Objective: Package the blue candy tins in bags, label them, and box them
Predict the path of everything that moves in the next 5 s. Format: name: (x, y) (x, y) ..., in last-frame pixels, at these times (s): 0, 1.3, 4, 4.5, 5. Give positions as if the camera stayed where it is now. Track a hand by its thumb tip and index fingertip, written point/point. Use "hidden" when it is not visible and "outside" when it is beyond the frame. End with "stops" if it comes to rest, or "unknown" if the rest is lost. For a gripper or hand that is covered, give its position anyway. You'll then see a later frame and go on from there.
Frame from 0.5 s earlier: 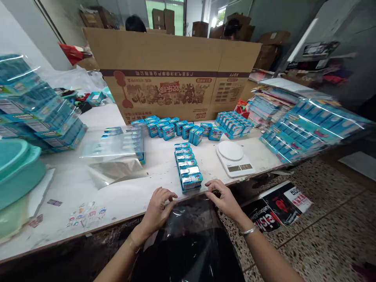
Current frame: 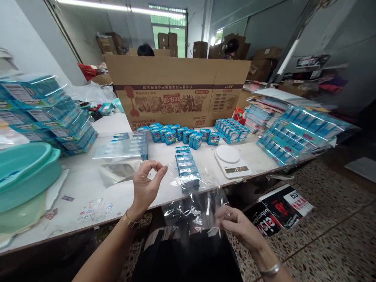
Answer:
tray of blue candy tins: (187, 167) (187, 167) (183, 151) (184, 151) (187, 161)
clear plastic bag: (193, 205) (195, 238) (183, 144) (183, 149) (189, 165)
left hand: (164, 167)/(161, 171) (187, 188)/(189, 193) (174, 155)/(170, 158) (173, 150)/(175, 154) (172, 149)/(172, 144)
right hand: (224, 221)/(215, 216) (213, 191)/(213, 196) unknown

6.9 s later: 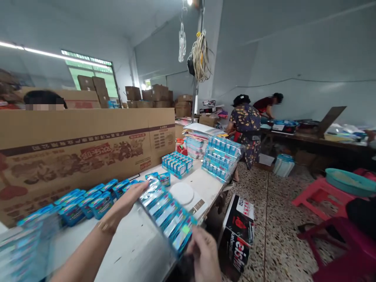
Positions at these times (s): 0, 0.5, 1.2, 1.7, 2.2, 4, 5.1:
tray of blue candy tins: (167, 215) (231, 131) (227, 137) (223, 136) stops
clear plastic bag: (167, 215) (231, 130) (227, 136) (223, 135) stops
stack of clear plastic bags: (25, 252) (25, 252) (25, 252) (25, 252) (25, 252) (143, 185) (144, 187)
left hand: (154, 183)/(154, 191) (216, 114)/(216, 118) (211, 120)/(211, 122) outside unknown
right hand: (195, 227)/(192, 252) (253, 126)/(257, 134) (250, 128)/(250, 132) unknown

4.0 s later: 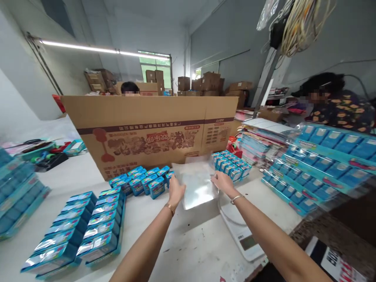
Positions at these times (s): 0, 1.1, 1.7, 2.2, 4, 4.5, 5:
stack of clear plastic bags: (196, 183) (196, 187) (197, 191) stops
tray of blue candy tins: (104, 227) (104, 227) (104, 227) (104, 227) (104, 227) (102, 225) (119, 254)
clear plastic bag: hidden hidden (191, 203) outside outside hidden outside
right hand: (213, 177)/(213, 179) (209, 171)/(210, 167) (211, 177)/(210, 181) outside outside (81, 259)/(123, 223) outside/(155, 240)

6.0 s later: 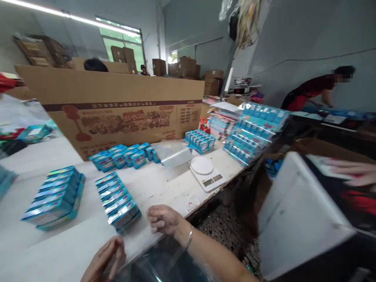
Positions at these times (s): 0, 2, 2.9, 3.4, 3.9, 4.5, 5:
tray of blue candy tins: (117, 201) (107, 181) (111, 180) (114, 182) (136, 202) (132, 209) (134, 210)
clear plastic bag: (156, 260) (86, 144) (106, 151) (112, 175) (136, 202) (132, 211) (133, 210)
left hand: (122, 244)/(124, 243) (81, 180)/(81, 177) (97, 172)/(97, 177) (106, 187)/(99, 192) (106, 183)/(111, 188) (104, 188)/(105, 196) (96, 184)/(112, 184)
right hand: (149, 213)/(152, 215) (112, 164)/(122, 167) (116, 165)/(122, 172) (125, 181)/(127, 184) (129, 174)/(129, 178) (125, 176)/(131, 180) (152, 172)/(153, 179)

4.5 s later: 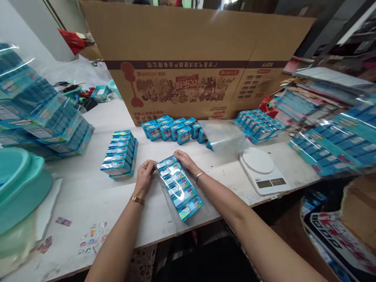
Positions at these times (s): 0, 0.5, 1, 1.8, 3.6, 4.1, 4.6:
tray of blue candy tins: (179, 188) (180, 189) (178, 188) (319, 162) (311, 157) stops
clear plastic bag: (179, 190) (180, 189) (178, 188) (319, 162) (311, 157) stops
tray of blue candy tins: (120, 154) (120, 154) (120, 154) hidden (125, 163) (156, 177) (189, 192)
clear plastic bag: hidden hidden hidden hidden hidden (219, 130) (223, 121)
left hand: (155, 160)/(154, 167) (149, 155)/(159, 156) (168, 166)/(167, 169) (324, 136)/(311, 136) (143, 178)/(103, 178) unknown
right hand: (172, 153)/(177, 157) (205, 159)/(203, 165) (196, 206)/(190, 214) (353, 177)/(338, 186) (215, 125)/(220, 125) (220, 126)/(218, 128) (232, 115)/(226, 116)

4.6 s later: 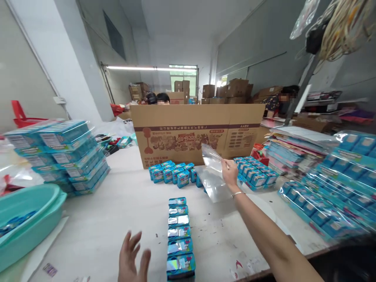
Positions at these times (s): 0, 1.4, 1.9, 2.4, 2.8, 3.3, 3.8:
clear plastic bag: (215, 166) (210, 239) (201, 253) (187, 275) outside outside outside
right hand: (221, 162)/(218, 162) (215, 272)/(201, 270) outside/(219, 272) outside outside outside/(215, 271) outside

